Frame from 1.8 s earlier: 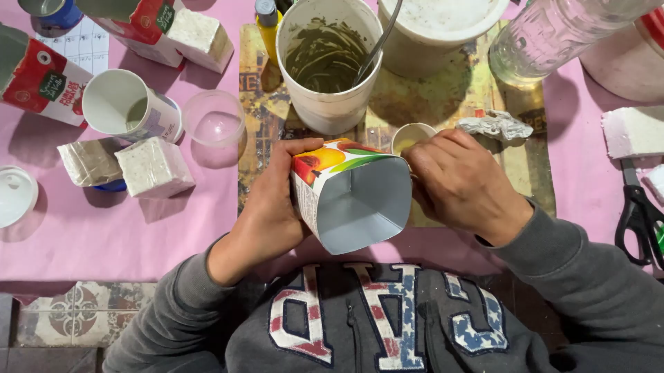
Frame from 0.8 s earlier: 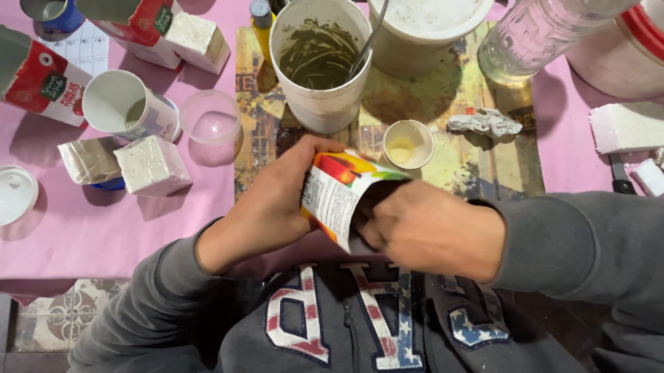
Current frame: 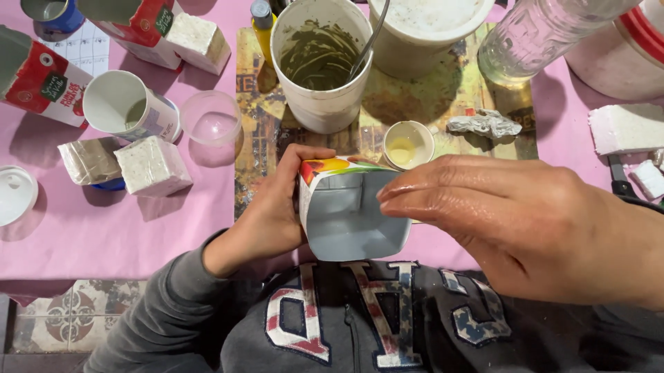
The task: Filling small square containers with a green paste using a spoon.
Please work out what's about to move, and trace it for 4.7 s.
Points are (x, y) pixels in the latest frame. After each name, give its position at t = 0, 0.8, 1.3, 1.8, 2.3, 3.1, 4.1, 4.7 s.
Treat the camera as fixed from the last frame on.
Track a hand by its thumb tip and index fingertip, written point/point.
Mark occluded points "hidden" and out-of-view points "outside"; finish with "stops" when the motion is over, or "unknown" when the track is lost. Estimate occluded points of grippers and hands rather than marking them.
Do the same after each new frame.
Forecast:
cut-open peach juice carton: (351, 207) (355, 190) (355, 187) (356, 186) (343, 202) (339, 235) (340, 174) (328, 176)
left hand: (342, 224)/(327, 152) (326, 192)/(310, 163) (321, 189)/(309, 156) (282, 180)/(320, 159) (327, 235)/(325, 159) (280, 245)/(343, 170) (322, 197)/(291, 139) (324, 210)/(292, 133)
right hand: (446, 224)/(391, 202) (344, 256)/(330, 239) (362, 260)/(364, 255) (349, 243)/(316, 218) (406, 228)/(384, 201) (398, 210)/(364, 188) (344, 329)/(329, 230) (375, 245)/(362, 197)

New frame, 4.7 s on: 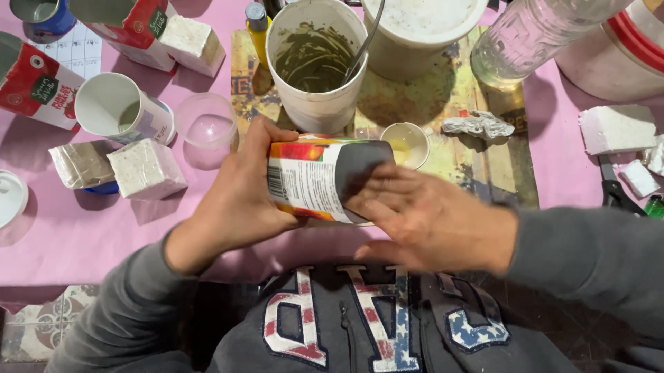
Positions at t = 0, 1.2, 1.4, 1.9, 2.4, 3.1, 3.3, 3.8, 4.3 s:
cut-open peach juice carton: (327, 180) (310, 186) (298, 178) (306, 165) stops
small paper cup of oil: (407, 145) (407, 145) (407, 145) (407, 145) (407, 145) (407, 145) (407, 145) (407, 145) (418, 160)
crumpled white paper towel: (477, 125) (480, 132) (470, 134) (343, 219) (385, 205) (396, 200) (370, 209) (360, 203) (358, 210)
left hand: (321, 214)/(289, 137) (302, 219)/(275, 164) (308, 228)/(259, 153) (285, 255)/(250, 189) (268, 254)/(237, 196) (336, 196)/(329, 163) (356, 175)/(350, 144) (375, 168)/(387, 133) (397, 160)/(442, 125)
right hand: (372, 248)/(358, 200) (497, 138)/(502, 127) (479, 146)/(483, 124) (372, 236)/(346, 222) (404, 224)/(390, 212) (412, 215)/(405, 210) (376, 225)/(380, 211) (375, 225)/(362, 207) (385, 228)/(365, 210)

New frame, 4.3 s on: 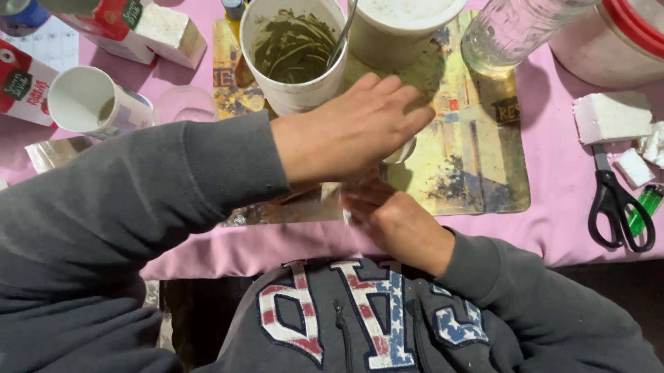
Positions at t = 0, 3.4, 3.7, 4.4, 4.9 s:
crumpled white paper towel: (342, 202) (460, 184) (468, 183) (393, 204) (417, 161)
right hand: (370, 220)/(350, 202) (466, 193)/(468, 178) (475, 177)/(481, 164) (411, 195)/(399, 178) (431, 187)/(423, 135)

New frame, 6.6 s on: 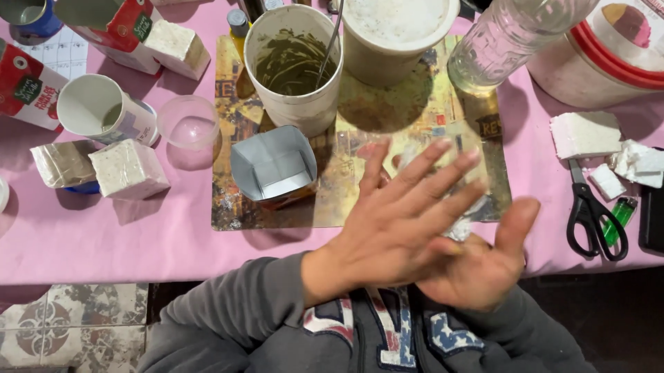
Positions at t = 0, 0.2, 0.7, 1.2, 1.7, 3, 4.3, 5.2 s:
crumpled white paper towel: (456, 218) (452, 219) (475, 229) (432, 180) (383, 226) (391, 191) (460, 158) (454, 166)
left hand: (454, 231)/(447, 174) (452, 233)/(434, 216) (456, 257)/(470, 196) (437, 223)/(436, 154) (375, 199)/(375, 246) (236, 304)/(311, 282) (301, 291)/(346, 275) (340, 295)/(364, 266)
right hand: (545, 214)/(411, 183) (547, 215)/(425, 244) (535, 165)/(393, 156) (528, 177)/(415, 170) (533, 225)/(455, 207) (387, 215)/(395, 206) (353, 158)/(352, 130) (460, 168)/(458, 148)

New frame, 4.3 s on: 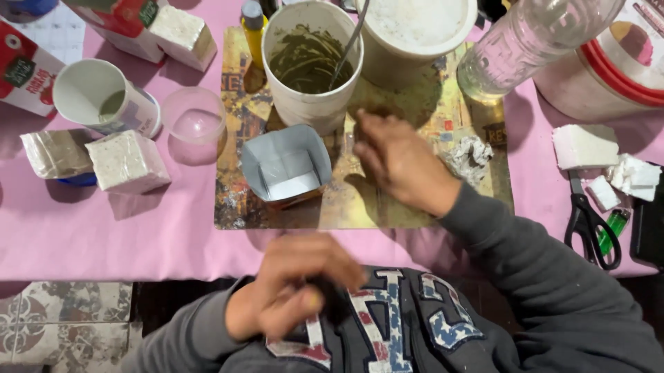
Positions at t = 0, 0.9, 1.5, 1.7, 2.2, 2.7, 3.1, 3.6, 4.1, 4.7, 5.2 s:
cut-open peach juice carton: (285, 167) (285, 167) (285, 167) (285, 167) (285, 167) (285, 167) (284, 176) (344, 184) (350, 197) stops
crumpled white paper towel: (468, 160) (462, 167) (365, 258) (392, 268) (461, 163) hidden hidden hidden hidden hidden hidden
white tub of green paste: (312, 63) (312, 63) (312, 63) (312, 63) (312, 63) (312, 63) (312, 63) (328, 59) (333, 68) (381, 71) (352, 54)
metal spoon: (352, 41) (352, 41) (352, 41) (352, 41) (352, 41) (368, 41) (367, 37) (367, 37) (369, 71) (443, 88) (454, 91)
left hand: (313, 288)/(353, 272) (351, 294)/(371, 264) (330, 164)/(420, 119) (393, 197)/(414, 119) (371, 311)/(408, 227) (318, 126)/(272, 21) (225, 94)/(266, 75) (273, 107)/(276, 69) (336, 145)/(290, 40) (352, 112)/(311, 33) (342, 115)/(310, 53)
right hand: (360, 154)/(360, 125) (467, 169)/(467, 149) (401, 337)/(371, 215) (421, 289)/(386, 188) (449, 170)/(470, 107) (374, 36)/(390, 1) (373, 72)/(380, 55) (367, 109)/(376, 57) (371, 68)/(369, 63) (478, 134)/(469, 122) (472, 140)/(465, 122)

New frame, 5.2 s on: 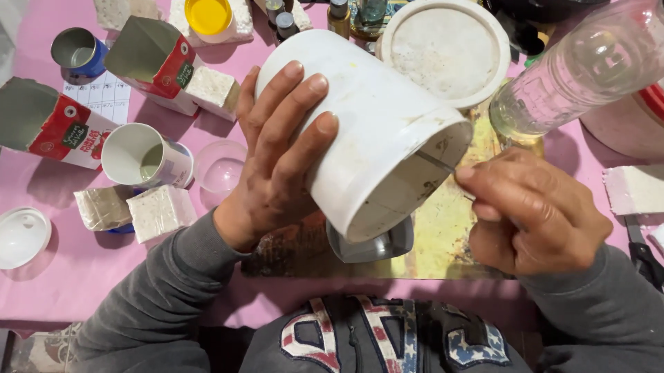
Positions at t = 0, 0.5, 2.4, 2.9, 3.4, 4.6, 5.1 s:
cut-open peach juice carton: (370, 240) (370, 240) (370, 240) (370, 240) (370, 240) (375, 227) (375, 221)
white tub of green paste: (358, 133) (345, 119) (283, 93) (305, 123) (318, 129) stops
metal spoon: (441, 166) (430, 153) hidden hidden hidden (383, 209) (383, 214)
left hand: (358, 164)/(326, 122) (341, 150)/(318, 128) (325, 160)/(245, 77) (332, 182)/(275, 109) (342, 293)/(301, 196) (374, 271)/(362, 197) (372, 252)/(374, 205)
right hand: (477, 190)/(469, 174) (472, 151)/(447, 140) unknown

